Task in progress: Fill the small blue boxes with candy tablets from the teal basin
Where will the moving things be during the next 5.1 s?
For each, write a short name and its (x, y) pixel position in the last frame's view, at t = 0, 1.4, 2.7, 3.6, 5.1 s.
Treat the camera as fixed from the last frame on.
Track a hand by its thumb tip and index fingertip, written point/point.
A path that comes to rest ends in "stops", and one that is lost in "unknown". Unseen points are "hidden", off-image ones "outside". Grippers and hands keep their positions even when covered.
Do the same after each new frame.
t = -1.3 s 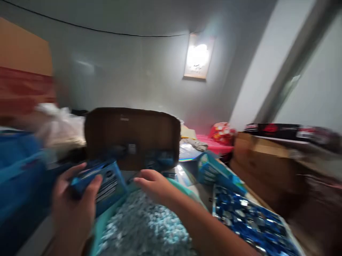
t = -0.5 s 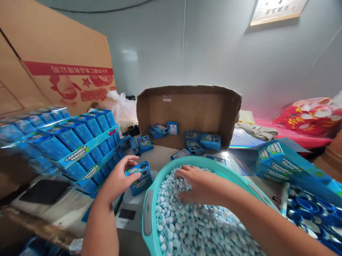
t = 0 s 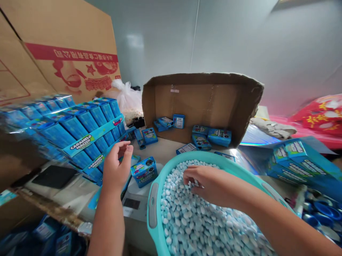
small blue candy box: (144, 172) (131, 157) stops
left hand: (132, 146)/(131, 143) (134, 157)/(133, 147) (123, 157)/(132, 149) (140, 155)/(137, 161) unknown
right hand: (196, 188)/(188, 187) (188, 181)/(189, 181) stops

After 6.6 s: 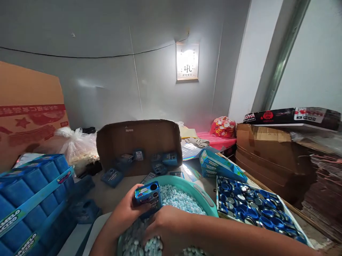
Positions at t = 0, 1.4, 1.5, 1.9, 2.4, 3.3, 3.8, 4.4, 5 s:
left hand: (153, 202)/(148, 187) (154, 214)/(156, 191) (155, 213)/(156, 192) (155, 212)/(155, 187) (155, 214)/(157, 190) stops
right hand: outside/(143, 248) (156, 163)/(158, 166) (156, 163)/(158, 166) (156, 164)/(158, 166) (155, 167)/(157, 170) (156, 165)/(157, 170) (157, 163)/(158, 170) (157, 162)/(158, 172) (157, 163)/(155, 171)

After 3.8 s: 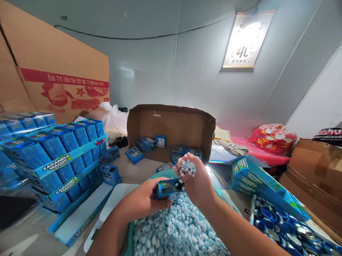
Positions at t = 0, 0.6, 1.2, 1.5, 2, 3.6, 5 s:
small blue candy box: (170, 188) (170, 189) (170, 189) (170, 190) (169, 193) (167, 196) (165, 193)
left hand: (171, 206)/(176, 182) (172, 205)/(177, 186) (172, 206)/(176, 184) (173, 207)/(175, 181) (169, 185)/(173, 181) (166, 181)/(170, 178) (164, 177)/(172, 175)
right hand: (187, 153)/(186, 161) (188, 152)/(185, 163) (188, 153)/(182, 161) (187, 153)/(180, 160) (186, 154)/(180, 158) (178, 157)/(160, 172) (166, 175)/(162, 170)

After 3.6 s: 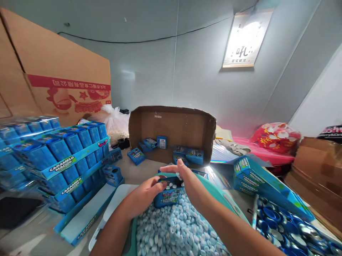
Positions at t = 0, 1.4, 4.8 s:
right hand: (178, 157)/(161, 171) (167, 174)/(163, 170) (180, 210)/(179, 203)

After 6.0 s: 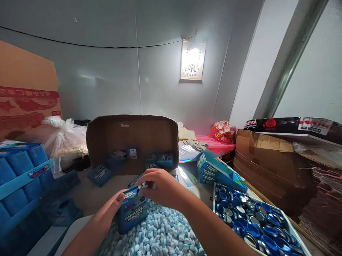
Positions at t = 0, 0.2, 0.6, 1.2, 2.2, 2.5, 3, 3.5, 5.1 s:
right hand: (140, 193)/(132, 189) (140, 194)/(131, 190) (139, 193)/(133, 185) (142, 181)/(135, 187) (156, 220)/(153, 209) (155, 231)/(152, 215) (157, 210)/(159, 215) (149, 183)/(149, 188) (141, 188)/(135, 178)

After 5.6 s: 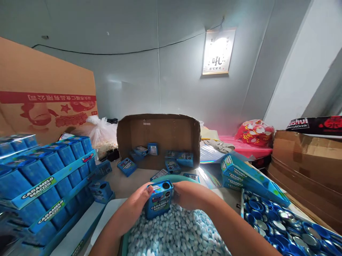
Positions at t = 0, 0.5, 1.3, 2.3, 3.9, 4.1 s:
right hand: (175, 205)/(175, 206) (179, 230)/(175, 213) (178, 191)/(173, 190) (165, 185)/(161, 180) (170, 171)/(164, 174) (174, 181)/(168, 181)

